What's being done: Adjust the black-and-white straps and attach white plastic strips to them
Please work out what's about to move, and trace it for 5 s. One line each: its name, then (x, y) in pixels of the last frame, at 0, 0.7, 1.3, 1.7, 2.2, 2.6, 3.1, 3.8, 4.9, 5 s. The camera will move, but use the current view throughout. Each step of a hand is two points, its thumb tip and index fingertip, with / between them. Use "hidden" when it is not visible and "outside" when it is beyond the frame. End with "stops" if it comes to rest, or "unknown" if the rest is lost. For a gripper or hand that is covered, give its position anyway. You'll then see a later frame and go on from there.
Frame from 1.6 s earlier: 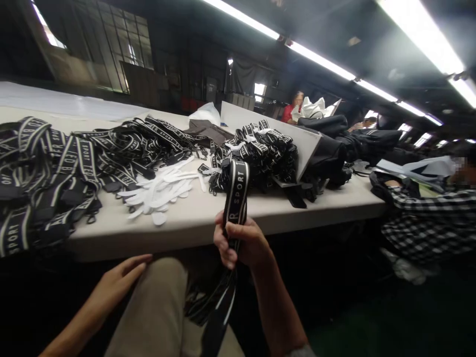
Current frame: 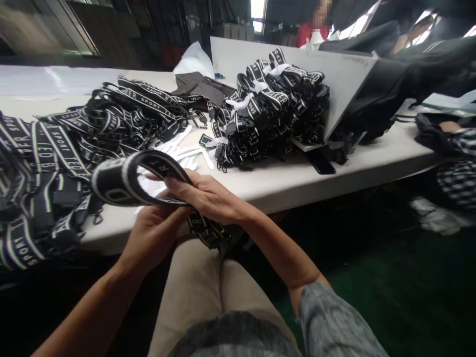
black-and-white lettered strap: (160, 183) (166, 162) (138, 155) (170, 206) (186, 240) (233, 263) (227, 250) (235, 244) (178, 192) (160, 173)
left hand: (197, 206)/(196, 202) (154, 146)/(153, 143) (134, 145)/(134, 147) (155, 178)/(160, 172) (183, 213)/(189, 211) (226, 276)/(229, 234) (224, 240)/(225, 232) (225, 257)/(236, 241) unknown
right hand: (163, 178)/(147, 179) (190, 186)/(195, 175) (167, 200)/(175, 194) (177, 233)/(187, 217) (194, 289)/(194, 297) (243, 272)/(234, 278) (231, 248)/(229, 243) (228, 248)/(239, 228) (176, 161)/(180, 168) (172, 145)/(175, 149)

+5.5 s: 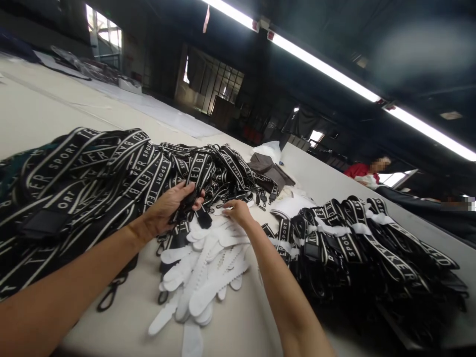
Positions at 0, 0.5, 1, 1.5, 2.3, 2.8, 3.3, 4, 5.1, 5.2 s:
black-and-white lettered strap: (189, 193) (200, 192) (256, 209) (258, 245) (248, 235) (242, 232) (240, 247) (237, 237) (237, 256) (237, 256)
white plastic strip: hidden (224, 208) (270, 255) (254, 227) (250, 227) (249, 240) (246, 248) (245, 237) stops
left hand: (198, 188)/(198, 192) (208, 192)/(203, 194) (260, 212)/(253, 215) (264, 247)/(254, 238) (253, 235)/(251, 227) (250, 230)/(245, 224) (249, 250)/(248, 247) (249, 233)/(242, 226) (247, 254)/(248, 241) (247, 254)/(248, 240)
right hand: (224, 213)/(223, 210) (228, 209)/(229, 210) (270, 230)/(270, 218) (256, 240)/(258, 245) (257, 239)/(257, 237) (254, 249)/(248, 239) (258, 243)/(251, 240) (256, 243)/(255, 238) (247, 241)/(245, 243) (246, 242)/(245, 243)

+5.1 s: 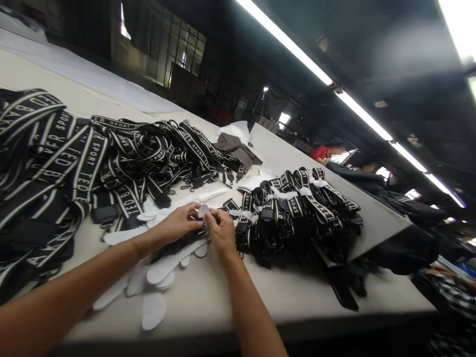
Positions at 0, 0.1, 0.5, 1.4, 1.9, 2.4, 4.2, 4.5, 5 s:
black-and-white lettered strap: (198, 228) (198, 228) (195, 233) (193, 235) (195, 236) (194, 237) (343, 150) hidden hidden
left hand: (205, 224)/(209, 214) (206, 224)/(209, 213) (207, 213)/(206, 219) (201, 213)/(203, 218) (205, 212)/(205, 217) (207, 214)/(200, 219) (207, 205)/(203, 211) (201, 201)/(200, 211) (194, 201)/(191, 208)
right hand: (208, 214)/(206, 216) (207, 215)/(206, 217) (204, 216)/(206, 220) (201, 215)/(207, 219) (204, 215)/(204, 218) (208, 217)/(211, 216) (343, 162)/(352, 148) unknown

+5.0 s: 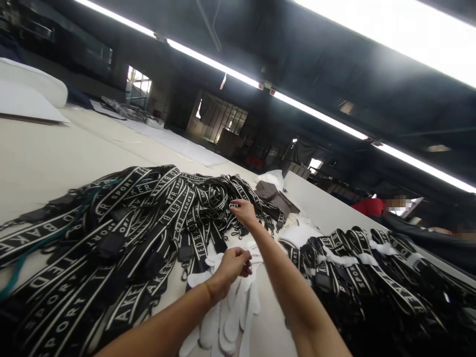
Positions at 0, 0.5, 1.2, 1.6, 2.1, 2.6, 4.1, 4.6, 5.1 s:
black-and-white lettered strap: (229, 206) (232, 205) (466, 159) hidden outside outside outside outside outside
left hand: (254, 251)/(251, 259) (248, 248)/(249, 254) (263, 246)/(256, 250) (341, 350)/(315, 272) outside outside unknown
right hand: (232, 208)/(229, 203) (248, 188)/(242, 187) outside unknown

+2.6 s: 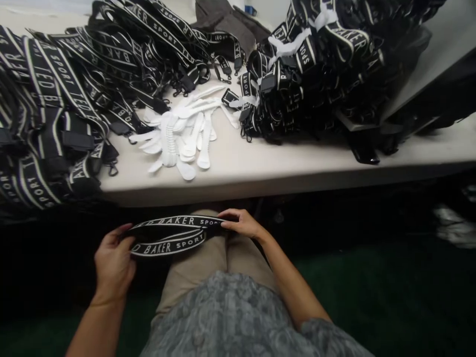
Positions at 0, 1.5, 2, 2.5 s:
black-and-white lettered strap: (175, 235) (155, 237) (160, 239) (181, 235)
right hand: (221, 225)/(217, 218) (233, 235)/(232, 228) (244, 216)/(242, 219) (257, 222)/(260, 223)

